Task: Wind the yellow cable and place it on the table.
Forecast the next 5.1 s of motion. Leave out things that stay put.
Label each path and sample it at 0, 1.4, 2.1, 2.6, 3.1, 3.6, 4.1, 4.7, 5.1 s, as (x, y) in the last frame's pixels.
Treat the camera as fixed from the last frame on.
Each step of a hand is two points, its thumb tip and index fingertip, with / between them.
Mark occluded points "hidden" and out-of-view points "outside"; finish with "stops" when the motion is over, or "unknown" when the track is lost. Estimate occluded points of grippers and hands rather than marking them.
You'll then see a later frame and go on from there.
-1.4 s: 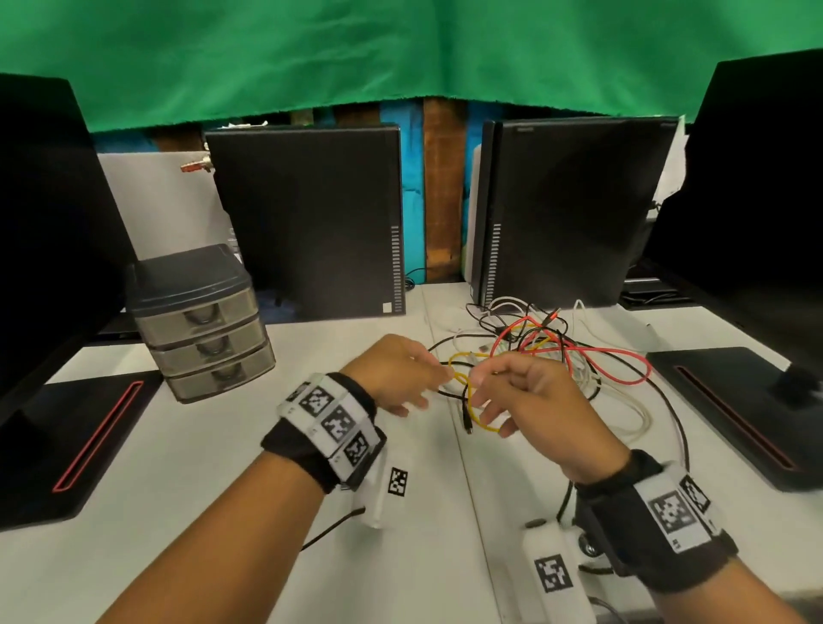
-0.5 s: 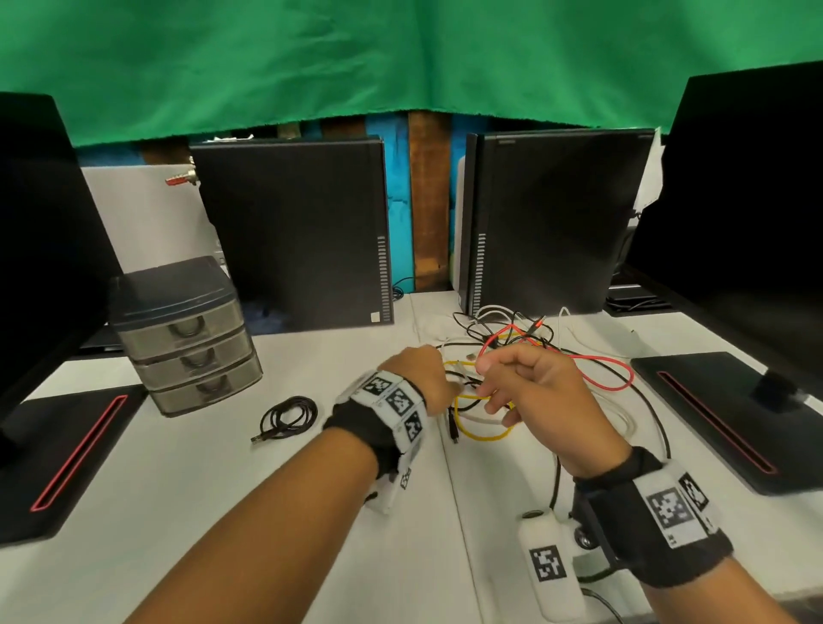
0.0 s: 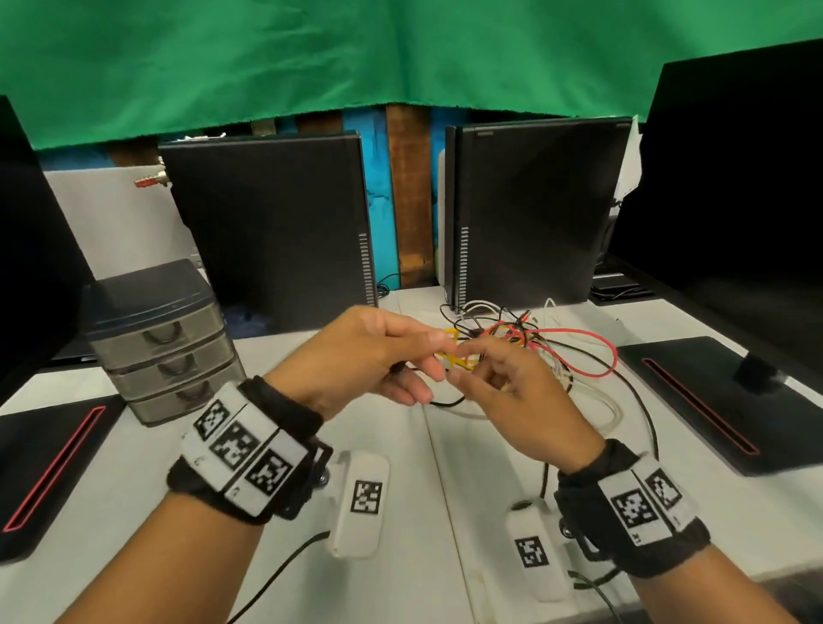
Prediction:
yellow cable: (460, 352) (262, 408) (294, 450) (234, 387) (210, 372) (273, 451) (216, 357) (306, 417) (199, 401)
left hand: (447, 331)/(459, 344) (311, 362)/(323, 409) (357, 423)/(422, 417) (306, 361)/(337, 379) (224, 332)/(312, 311) (347, 390)/(376, 469) (299, 360)/(341, 398) (316, 358)/(402, 376) (254, 333)/(333, 341)
right hand: (451, 369)/(449, 353) (389, 421)/(366, 449) (424, 402)/(416, 406) (335, 515)/(305, 493) (384, 427)/(357, 419) (423, 390)/(422, 404) (321, 506)/(318, 525) (398, 398)/(367, 384) (430, 378)/(440, 374)

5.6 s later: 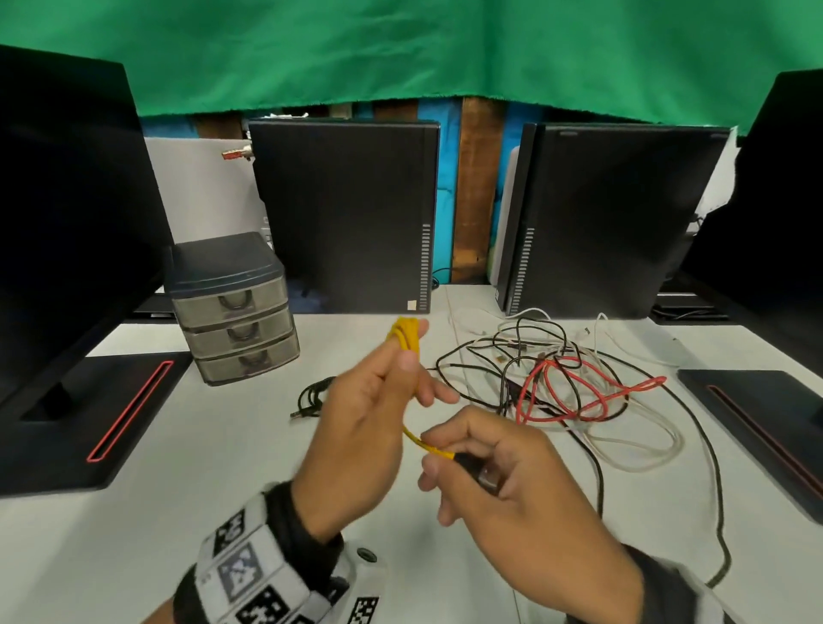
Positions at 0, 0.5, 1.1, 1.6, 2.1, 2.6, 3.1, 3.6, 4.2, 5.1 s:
yellow cable: (406, 354) (449, 457) (475, 476) (466, 429) (472, 417) (454, 422) (442, 415) (456, 451) (461, 432) (446, 427)
left hand: (411, 347)/(441, 365) (449, 369)/(469, 485) (458, 393)/(493, 409) (467, 403)/(489, 393) (463, 455)/(482, 405) (450, 388)/(466, 380) (435, 367)/(450, 371) (461, 392)/(465, 399) (451, 386)/(474, 375) (426, 380)/(466, 367)
right hand: (423, 458)/(423, 463) (454, 414)/(440, 414) (472, 397)/(476, 372) (482, 396)/(475, 386) (493, 386)/(480, 366) (467, 400)/(467, 393) (433, 426)/(444, 356) (410, 521)/(434, 370) (430, 472)/(436, 387) (489, 397)/(483, 390)

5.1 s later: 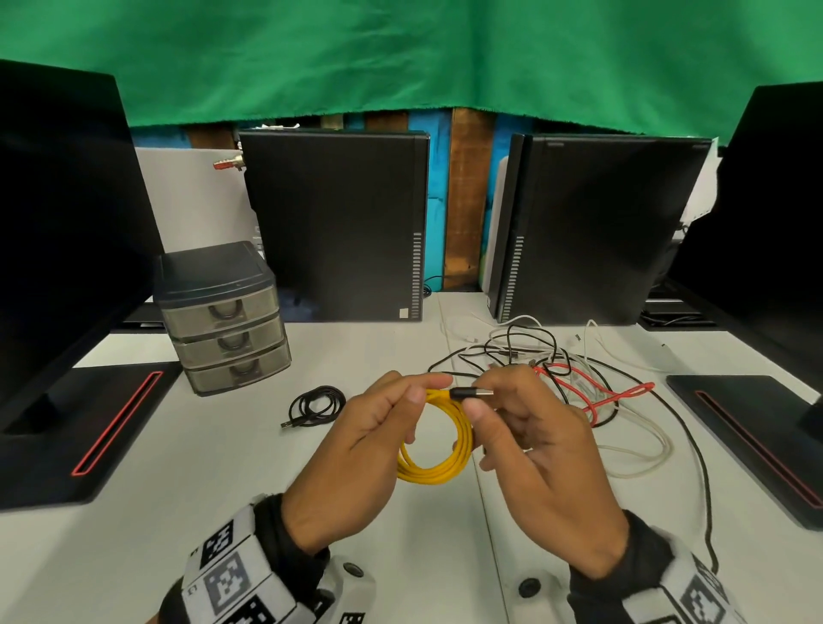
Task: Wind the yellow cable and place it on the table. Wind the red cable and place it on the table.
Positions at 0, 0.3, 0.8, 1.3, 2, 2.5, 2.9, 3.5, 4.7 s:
yellow cable: (432, 437) (447, 435) (422, 446) (340, 457) (338, 445) stops
red cable: (589, 392) (589, 392) (589, 392) (589, 392) (589, 392) (564, 395) (654, 328) (601, 349) (572, 355)
left hand: (414, 390)/(454, 376) (434, 413)/(465, 388) (414, 397)/(440, 401) (336, 428)/(320, 445) (369, 372)/(373, 377) (529, 394)/(503, 353) (590, 294)/(598, 303) (496, 296)/(489, 326) (524, 358)/(505, 343)
right hand: (475, 407)/(470, 400) (483, 397)/(482, 387) (457, 402)/(456, 401) (360, 419)/(357, 421) (441, 356)/(439, 363) (574, 383)/(570, 388) (576, 370)/(574, 364) (584, 376)/(592, 363) (635, 342)/(603, 363)

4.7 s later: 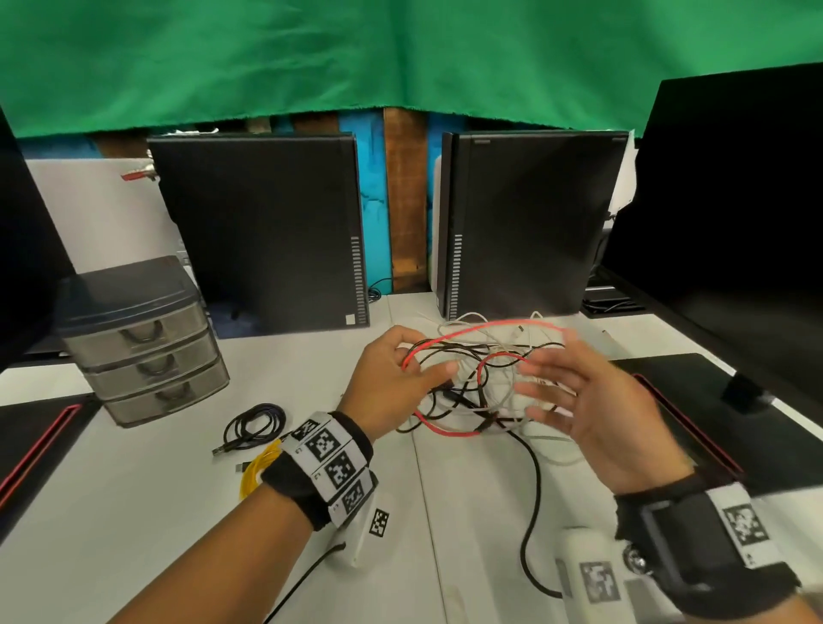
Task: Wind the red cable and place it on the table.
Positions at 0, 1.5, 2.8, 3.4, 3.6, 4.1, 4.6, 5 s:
red cable: (469, 360) (290, 379) (261, 449) (317, 489) (374, 546) (264, 422) (293, 441) (357, 477)
left hand: (455, 359)/(438, 345) (284, 374)/(328, 367) (309, 389)/(336, 430) (380, 450)/(419, 464) (396, 510)/(425, 558) (289, 373)/(340, 359) (368, 439)/(357, 466) (357, 479)/(393, 505)
right hand: (556, 336)/(528, 359) (412, 438)/(377, 413) (393, 442)/(369, 432) (379, 561)/(366, 544) (437, 504)/(444, 498) (358, 509)/(356, 527) (442, 472)/(441, 469) (518, 361)/(504, 346)

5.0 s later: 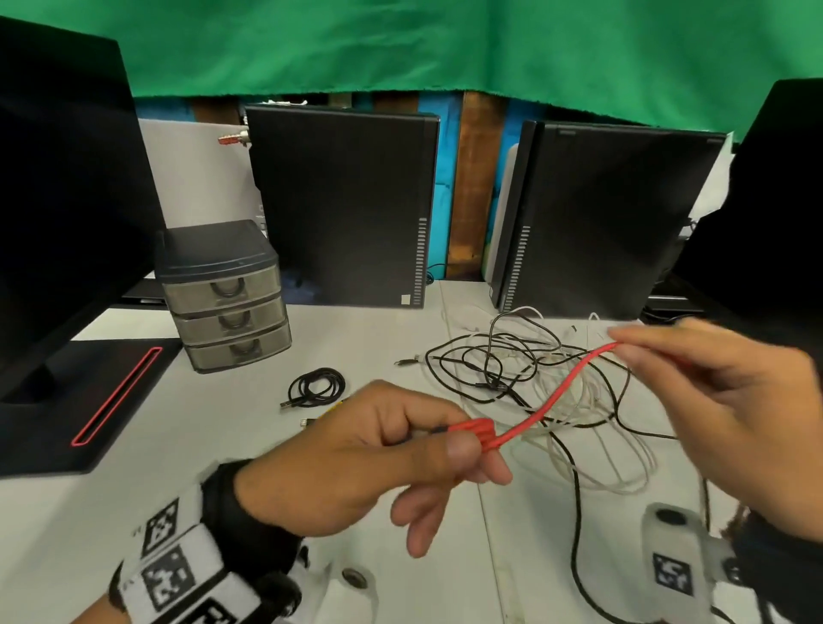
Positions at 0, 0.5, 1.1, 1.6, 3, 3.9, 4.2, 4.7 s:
red cable: (486, 431) (413, 359) (368, 326) (472, 431) (461, 451) (450, 430) (437, 420) (439, 414)
left hand: (474, 435)/(502, 465) (424, 351)/(452, 345) (331, 292)/(372, 280) (459, 412)/(486, 457) (477, 426)/(480, 479) (480, 382)/(470, 424) (459, 386)/(462, 365) (456, 382)/(445, 390)
right hand: (623, 349)/(608, 333) (426, 541)/(413, 520) (443, 510)/(436, 489) (547, 398)/(521, 418) (482, 440)/(479, 415) (490, 419)/(468, 413) (480, 426)/(447, 426) (441, 450)/(470, 397)

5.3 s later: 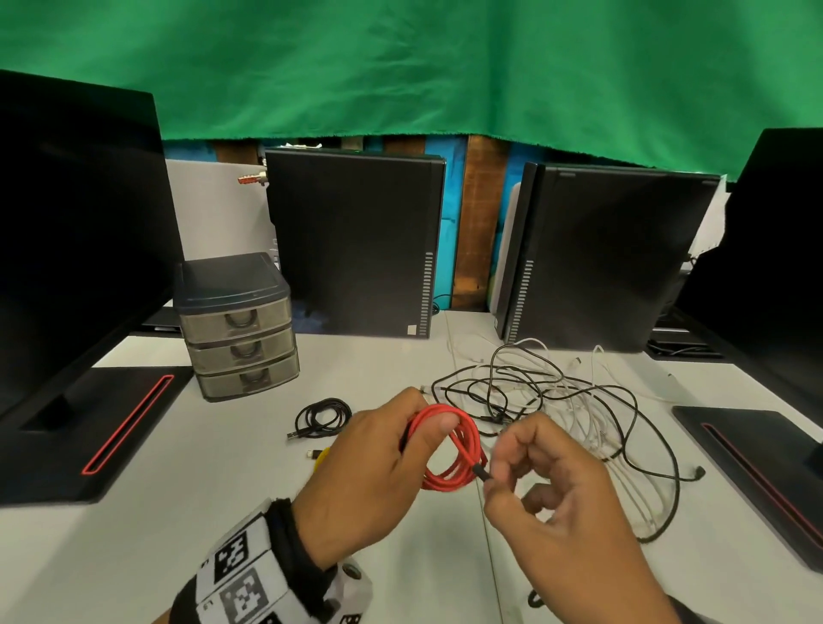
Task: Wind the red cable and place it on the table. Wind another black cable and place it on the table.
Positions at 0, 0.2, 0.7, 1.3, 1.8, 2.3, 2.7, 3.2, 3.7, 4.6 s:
red cable: (446, 448) (457, 456) (410, 440) (250, 449) (243, 449) (243, 449) (243, 449) (243, 449) (243, 449) hidden
thick black braided cable: (649, 537) (649, 537) (649, 537) (649, 537) (649, 537) (641, 527) (553, 488) (637, 553) stops
thin black USB cable: (508, 389) (508, 389) (508, 389) (508, 389) (508, 389) (508, 389) (508, 389) (508, 389) (529, 392) (506, 349)
left hand: (455, 420)/(433, 450) (472, 440)/(448, 476) (416, 406)/(417, 419) (256, 415)/(260, 433) (454, 401)/(463, 388) (622, 531)/(617, 517) (502, 398)/(511, 408) (492, 483)/(505, 484) (477, 396)/(484, 401) (486, 226)/(483, 245)
right hand: (482, 500)/(492, 477) (454, 484)/(472, 424) (467, 470)/(462, 428) (462, 471)/(459, 454) (556, 399)/(546, 392) (644, 359)/(635, 362) (590, 382)/(570, 385) (640, 371)/(654, 356) (658, 386)/(679, 359) (615, 389)/(623, 363)

